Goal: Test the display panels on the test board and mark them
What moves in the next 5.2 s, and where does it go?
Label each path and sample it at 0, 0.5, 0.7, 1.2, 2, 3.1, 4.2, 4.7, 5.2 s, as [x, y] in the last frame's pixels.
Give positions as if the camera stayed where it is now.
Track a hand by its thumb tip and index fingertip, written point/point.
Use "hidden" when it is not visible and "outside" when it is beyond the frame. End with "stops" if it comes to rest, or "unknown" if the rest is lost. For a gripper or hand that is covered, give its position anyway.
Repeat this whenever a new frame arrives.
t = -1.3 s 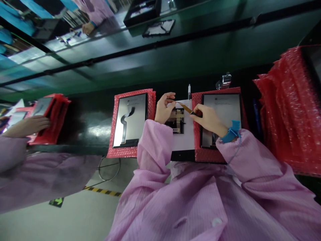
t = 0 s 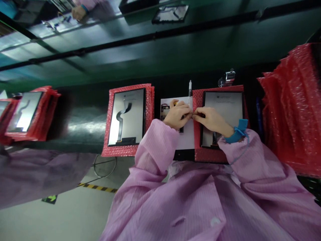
blue marker pen: [259, 116] hidden hidden hidden [239, 132] [257, 143] hidden outside hidden
blue pen cap: hidden hidden hidden hidden [216, 140] [208, 143] [205, 145] [204, 145] [207, 149]
orange ribbon cable: [189, 113] [175, 92] stops
left hand: [191, 113]/[189, 119] [187, 117]/[186, 104] [212, 147]/[214, 128] [208, 146]/[208, 130] [220, 149]/[217, 134] [209, 146]/[209, 143] [209, 145]/[207, 143] [208, 145]/[206, 142] [212, 150]/[210, 147]
right hand: [193, 116]/[194, 120] [232, 86]/[231, 87] [237, 88]/[238, 86] [248, 100]/[243, 93] [242, 125]/[253, 104] [229, 133]/[233, 143] unknown

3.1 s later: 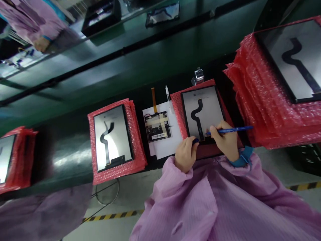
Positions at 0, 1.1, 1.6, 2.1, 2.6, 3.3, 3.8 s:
blue marker pen: [229, 131] hidden outside outside [241, 136] [235, 101] [235, 101]
blue pen cap: [196, 141] [193, 143] [192, 143] [194, 147] [216, 149] hidden hidden
left hand: [196, 143]/[197, 140] [196, 142]/[195, 140] [196, 143]/[194, 140] [198, 147]/[198, 144] [212, 150]/[217, 148] [191, 134]/[185, 126] [189, 135]/[180, 123]

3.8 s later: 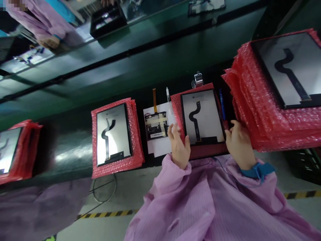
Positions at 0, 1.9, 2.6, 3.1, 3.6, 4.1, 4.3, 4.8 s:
display panel with black flex cable: [203, 118] [108, 131] [117, 131] [116, 132] [106, 133] [112, 134] stops
red bubble wrap sleeve: [287, 78] [287, 78] [287, 78] [287, 78] [287, 78] [287, 78] [287, 78] [300, 86]
left hand: [187, 135]/[178, 123] [92, 135]/[95, 148] [99, 144]/[99, 144] [95, 139]/[92, 145] [88, 142]/[87, 154] [100, 150]/[97, 148] [161, 140]/[164, 138] [270, 123]/[259, 117]
right hand: [227, 131]/[227, 125] [201, 133]/[199, 124] [201, 134]/[197, 129] [201, 134]/[197, 131] [201, 134]/[198, 131] [218, 142]/[214, 137] [265, 139]/[314, 128] [299, 125]/[287, 121]

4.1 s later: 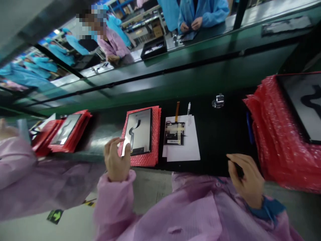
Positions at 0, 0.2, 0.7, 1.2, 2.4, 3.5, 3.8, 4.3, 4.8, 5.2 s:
display panel with black flex cable: [306, 106] [306, 106] [306, 106] [320, 127] [215, 131] stops
red bubble wrap sleeve: [297, 114] [297, 114] outside [320, 138] [212, 136] stops
orange ribbon cable: [177, 111] [177, 111] [177, 111] [177, 111] [177, 111] [177, 109] [182, 114] [187, 121] [191, 127] [192, 127]
left hand: [130, 143]/[127, 141] [179, 146]/[182, 145] [288, 152]/[279, 146] [312, 148]/[285, 140] [180, 115]/[176, 109] [179, 107]/[181, 109] [184, 111]/[187, 111] [189, 120]/[188, 125] [190, 126]/[189, 130] [190, 126]/[190, 130]
right hand: [231, 161]/[228, 155] [284, 169]/outside outside/[311, 157] [277, 175]/[268, 169] [230, 147]/[233, 136] [206, 133]/[206, 115] [202, 128]/[202, 110] [193, 132]/[196, 137] [196, 127]/[198, 132] [196, 127]/[197, 132]

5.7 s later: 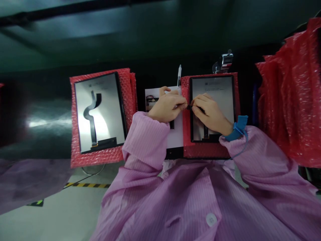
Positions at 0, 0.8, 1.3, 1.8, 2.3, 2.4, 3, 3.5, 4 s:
display panel with black flex cable: [213, 108] [213, 108] [213, 108] [213, 108] [213, 108] [213, 108] [210, 109] [214, 107] [174, 104]
orange ribbon cable: [185, 106] [185, 106] [184, 106] [184, 104] [177, 100] [177, 100] [177, 100] [177, 100] hidden
left hand: [184, 104]/[182, 110] [184, 104]/[182, 110] [187, 108]/[184, 111] [185, 103]/[185, 104] [173, 126]/[172, 117] [173, 126]/[173, 117] [192, 134]/[192, 124] [189, 129]/[190, 130] [179, 96]/[187, 89]
right hand: [192, 106]/[192, 112] [191, 107]/[192, 112] [191, 109]/[190, 113] [190, 107]/[189, 112] [207, 93]/[199, 99] [208, 92]/[200, 98] [229, 126]/[230, 118] [258, 138]/[258, 121] [187, 132]/[186, 114]

